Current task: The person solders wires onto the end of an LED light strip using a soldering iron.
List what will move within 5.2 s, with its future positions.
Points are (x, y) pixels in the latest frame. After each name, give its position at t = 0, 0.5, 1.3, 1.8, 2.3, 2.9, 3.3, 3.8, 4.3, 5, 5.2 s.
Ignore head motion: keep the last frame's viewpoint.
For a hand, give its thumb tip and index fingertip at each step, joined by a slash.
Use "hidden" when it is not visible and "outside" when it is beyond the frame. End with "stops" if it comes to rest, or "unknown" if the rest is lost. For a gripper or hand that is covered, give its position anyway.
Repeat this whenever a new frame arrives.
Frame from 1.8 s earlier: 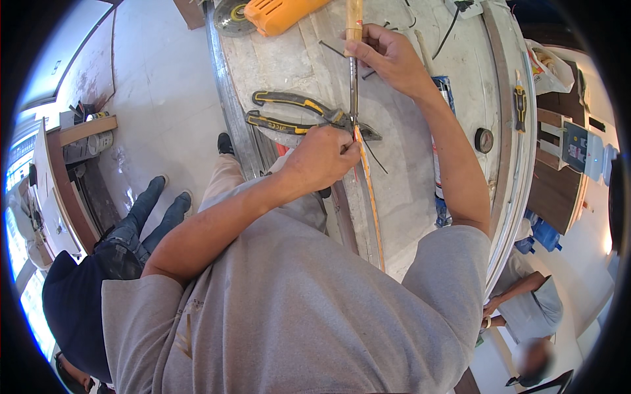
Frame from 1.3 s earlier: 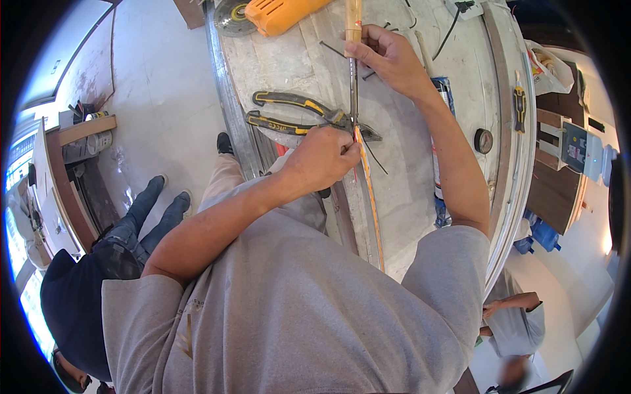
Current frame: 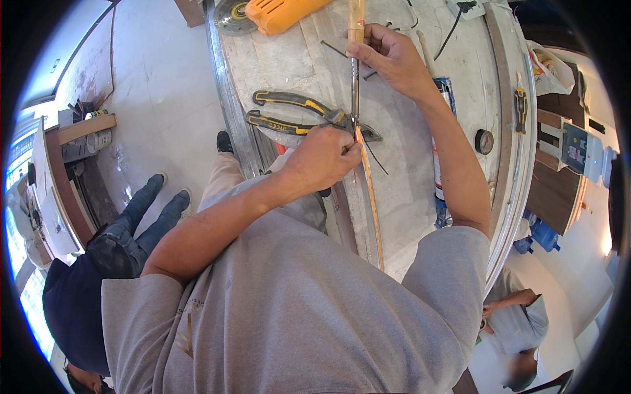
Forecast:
right hand: (346, 44)/(347, 40) (349, 43)/(349, 39) (351, 41)/(345, 35) (354, 40)/(344, 32) (352, 41)/(343, 32) (348, 44)/(346, 39) (350, 41)/(340, 32) stops

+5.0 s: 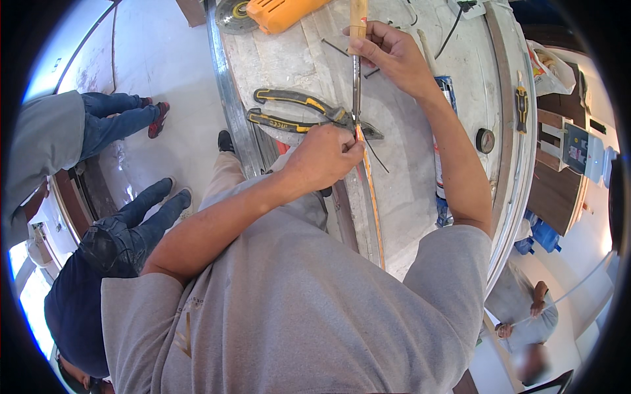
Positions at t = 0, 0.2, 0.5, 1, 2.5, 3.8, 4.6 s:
left hand: (361, 141)/(343, 158) (361, 141)/(342, 158) (356, 139)/(341, 158) (356, 140)/(341, 156) (356, 142)/(340, 161) (355, 144)/(341, 146) (359, 169)/(372, 153)
right hand: (351, 40)/(342, 30) (351, 38)/(341, 29) (351, 39)/(342, 29) (353, 37)/(341, 31) (370, 22)/(358, 19) (361, 27)/(351, 25) (358, 31)/(358, 33)

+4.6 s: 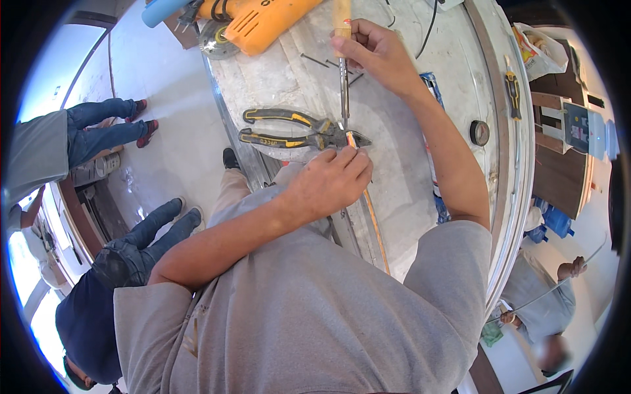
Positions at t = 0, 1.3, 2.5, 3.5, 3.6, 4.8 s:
right hand: (331, 42)/(334, 43) (326, 49)/(327, 47) stops

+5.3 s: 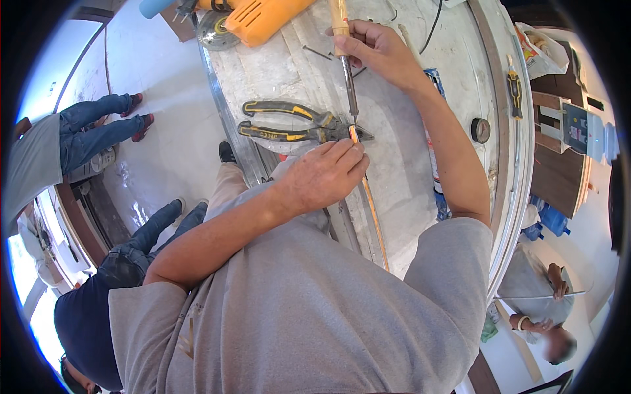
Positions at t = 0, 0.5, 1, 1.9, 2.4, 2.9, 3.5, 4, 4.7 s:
wooden-handled soldering iron: (343, 53) (358, 46) (350, 54) (359, 55) (358, 61) (361, 60) stops
right hand: (334, 37)/(326, 34) (359, 18)/(345, 22) (345, 26)/(333, 25) (349, 33)/(346, 30) (350, 38)/(345, 34) (357, 33)/(346, 27) (356, 34)/(350, 26) (350, 39)/(354, 27) (361, 42)/(348, 30)

